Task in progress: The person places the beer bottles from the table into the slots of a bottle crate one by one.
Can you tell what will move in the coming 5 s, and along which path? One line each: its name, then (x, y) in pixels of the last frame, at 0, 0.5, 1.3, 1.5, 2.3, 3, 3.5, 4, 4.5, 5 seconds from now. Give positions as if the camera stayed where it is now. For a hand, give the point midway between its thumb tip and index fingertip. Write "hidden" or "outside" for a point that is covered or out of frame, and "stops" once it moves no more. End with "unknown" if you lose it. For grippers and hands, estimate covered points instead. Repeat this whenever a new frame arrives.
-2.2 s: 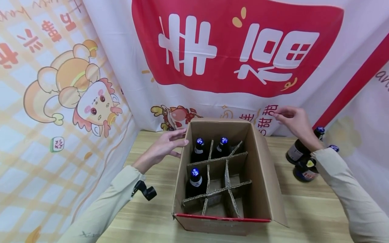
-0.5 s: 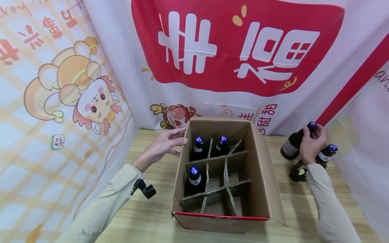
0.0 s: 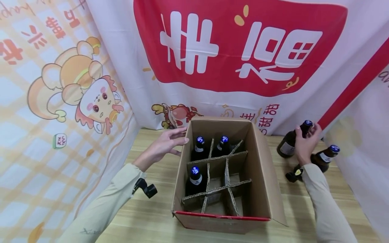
brown beer bottle with blue cap: (292, 141) (291, 141) (286, 135) (286, 132) (287, 125) (291, 115) (274, 112) (248, 126) (244, 140) (240, 150)
right hand: (302, 124) (298, 124) (293, 115) (296, 110) (297, 94) (308, 79) (293, 71) (254, 91) (240, 108) (234, 122)

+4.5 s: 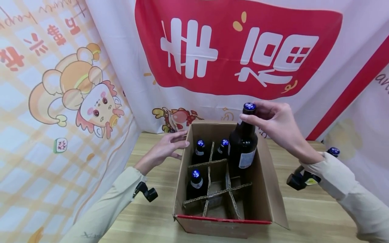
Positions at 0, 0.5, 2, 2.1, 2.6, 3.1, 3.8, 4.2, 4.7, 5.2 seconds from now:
brown beer bottle with blue cap: (244, 143) (240, 152) (238, 167) (238, 168) (238, 171) (237, 173) stops
right hand: (240, 111) (234, 125) (234, 155) (235, 156) (235, 160) (236, 165) (230, 162) (228, 157) (235, 147) (243, 133)

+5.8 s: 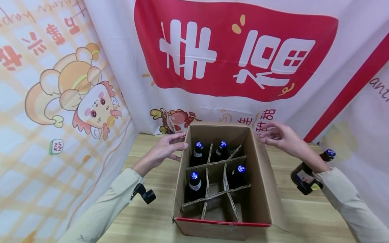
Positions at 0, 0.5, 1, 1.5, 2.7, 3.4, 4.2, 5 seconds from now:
brown beer bottle with blue cap: (309, 170) (309, 170) (309, 170) (310, 168) (304, 163) (300, 160) (305, 146) (323, 127)
left hand: (184, 138) (185, 138) (184, 139) (184, 138) (184, 138) (184, 138) (186, 131) (187, 130)
right hand: (258, 135) (275, 131) (303, 134) (323, 143) (308, 153) (300, 146) (300, 129) (305, 106)

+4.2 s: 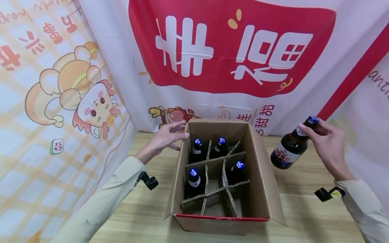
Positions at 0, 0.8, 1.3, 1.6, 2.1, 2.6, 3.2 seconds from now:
brown beer bottle with blue cap: (292, 146) (293, 130) (290, 122) (282, 119) (265, 125) (239, 147) (223, 180)
right hand: (298, 125) (303, 102) (310, 88) (301, 84) (277, 89) (241, 117) (218, 155)

